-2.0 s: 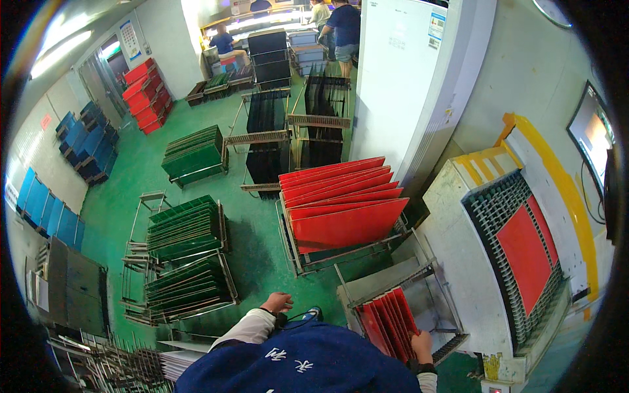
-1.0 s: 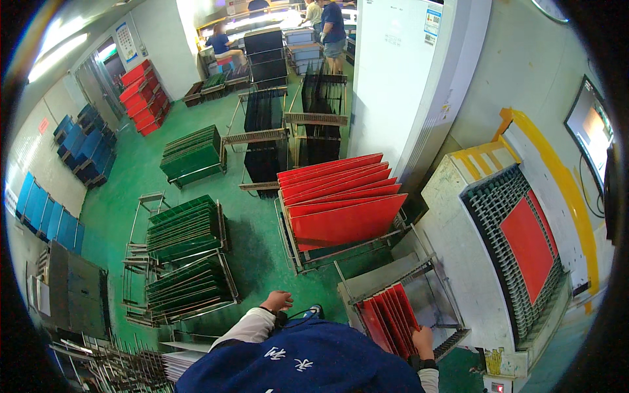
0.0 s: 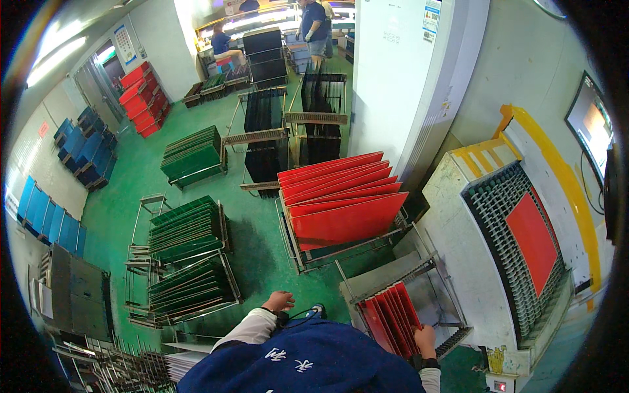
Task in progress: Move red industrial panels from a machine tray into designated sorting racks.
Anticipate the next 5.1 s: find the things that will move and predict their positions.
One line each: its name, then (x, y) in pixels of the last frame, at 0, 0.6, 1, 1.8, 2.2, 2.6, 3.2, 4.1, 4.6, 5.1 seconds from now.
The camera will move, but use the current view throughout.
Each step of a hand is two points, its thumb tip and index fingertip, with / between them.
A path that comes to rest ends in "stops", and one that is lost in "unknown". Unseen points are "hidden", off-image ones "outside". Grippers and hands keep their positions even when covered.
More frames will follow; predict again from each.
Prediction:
red panel: (412, 314) (411, 314) (411, 315) (441, 318) (504, 282) (520, 279) (523, 268) (525, 267) (521, 263) (520, 259)
left hand: (291, 294)/(291, 295) (291, 295)/(291, 295) (290, 296)/(291, 296) (294, 294)/(297, 294) (294, 292)/(295, 291) (290, 295)/(291, 292) (286, 306)/(289, 295) (286, 303)/(288, 297) (286, 297)/(288, 297) (288, 298)/(291, 298)
right hand: (418, 330)/(419, 327) (416, 329)/(419, 329) (416, 328)/(419, 329) (463, 335)/(469, 330) (502, 326)/(502, 319) (501, 308)/(501, 304) (494, 291)/(488, 292) (501, 287)/(494, 287) (502, 283)/(497, 283) (481, 286)/(471, 288)

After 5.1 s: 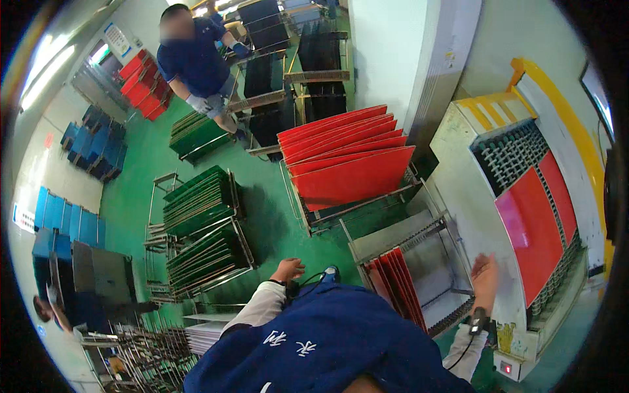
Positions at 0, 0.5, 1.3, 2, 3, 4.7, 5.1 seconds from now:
left hand: (297, 260)/(301, 260) (304, 256)/(305, 256) (304, 254)/(306, 254) (310, 256)/(311, 257) (325, 252)/(325, 254) (315, 256)/(317, 258) (318, 255)/(318, 256)
right hand: (493, 254)/(483, 256) (419, 297)/(420, 297) (422, 297)/(423, 300) (419, 297)/(420, 297) stops

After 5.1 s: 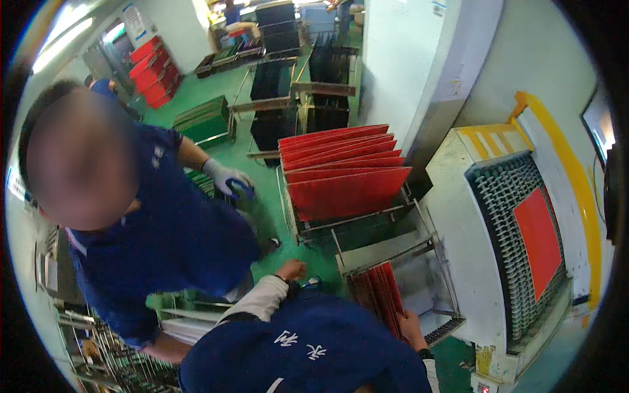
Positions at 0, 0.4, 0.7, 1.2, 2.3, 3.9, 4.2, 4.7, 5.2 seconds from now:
red panel: (396, 295) (391, 292) (392, 293) (390, 294) (506, 293) (541, 265) (538, 264) (528, 246) (528, 246)
left hand: (304, 264)/(304, 265) (311, 261)/(311, 265) (307, 265)/(308, 264) (308, 265)/(308, 265) (304, 258)/(305, 260) (290, 269)/(292, 265) (292, 273)/(295, 265) (291, 268)/(293, 265) (293, 262)/(294, 262)
right hand: (398, 314)/(400, 312) (401, 314)/(402, 313) (401, 314)/(403, 313) (401, 314)/(403, 314) (485, 331)/(484, 328) (498, 284)/(489, 283) (498, 284)/(490, 282) (473, 287)/(464, 288) (396, 322)/(395, 320)

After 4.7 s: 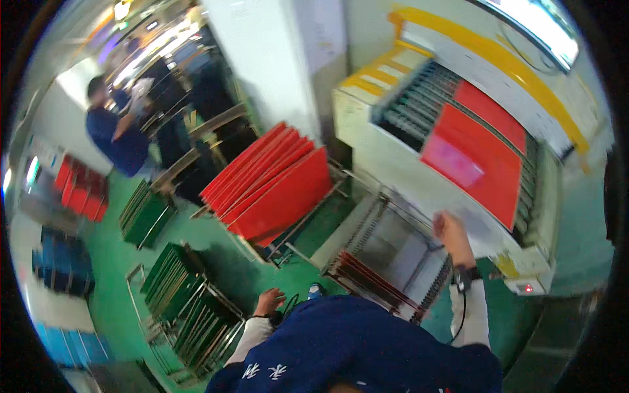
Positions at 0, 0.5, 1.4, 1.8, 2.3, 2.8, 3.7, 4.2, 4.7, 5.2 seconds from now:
right hand: (445, 216)/(438, 221) (394, 286)/(393, 285) (395, 284)/(400, 284) stops

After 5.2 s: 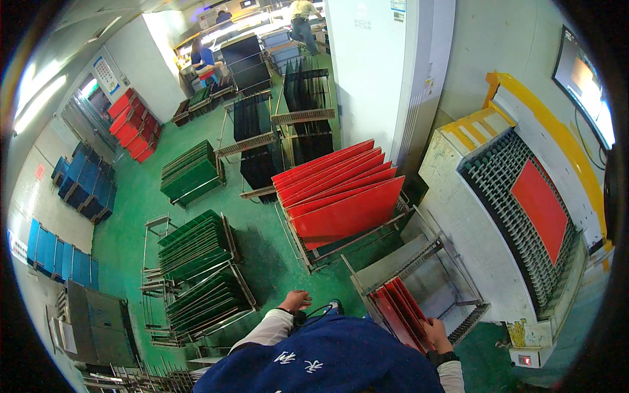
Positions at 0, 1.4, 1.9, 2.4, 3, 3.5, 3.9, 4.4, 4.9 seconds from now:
red panel: (416, 309) (438, 309) (509, 256) (523, 247) (521, 238) (523, 235) stops
left hand: (307, 293)/(308, 293) (313, 292)/(314, 293) (312, 304)/(314, 297) (304, 301)/(307, 293) (302, 292)/(304, 292) (301, 293)/(302, 294) (303, 305)/(303, 299) (305, 304)/(306, 297) (308, 308)/(309, 300)
right hand: (423, 322)/(424, 322) (464, 323)/(470, 324) (518, 297)/(519, 291) (517, 277)/(514, 274) (508, 262)/(501, 261) (510, 258)/(503, 258) (511, 257)/(502, 257) (513, 254)/(502, 255) (496, 264)/(486, 265)

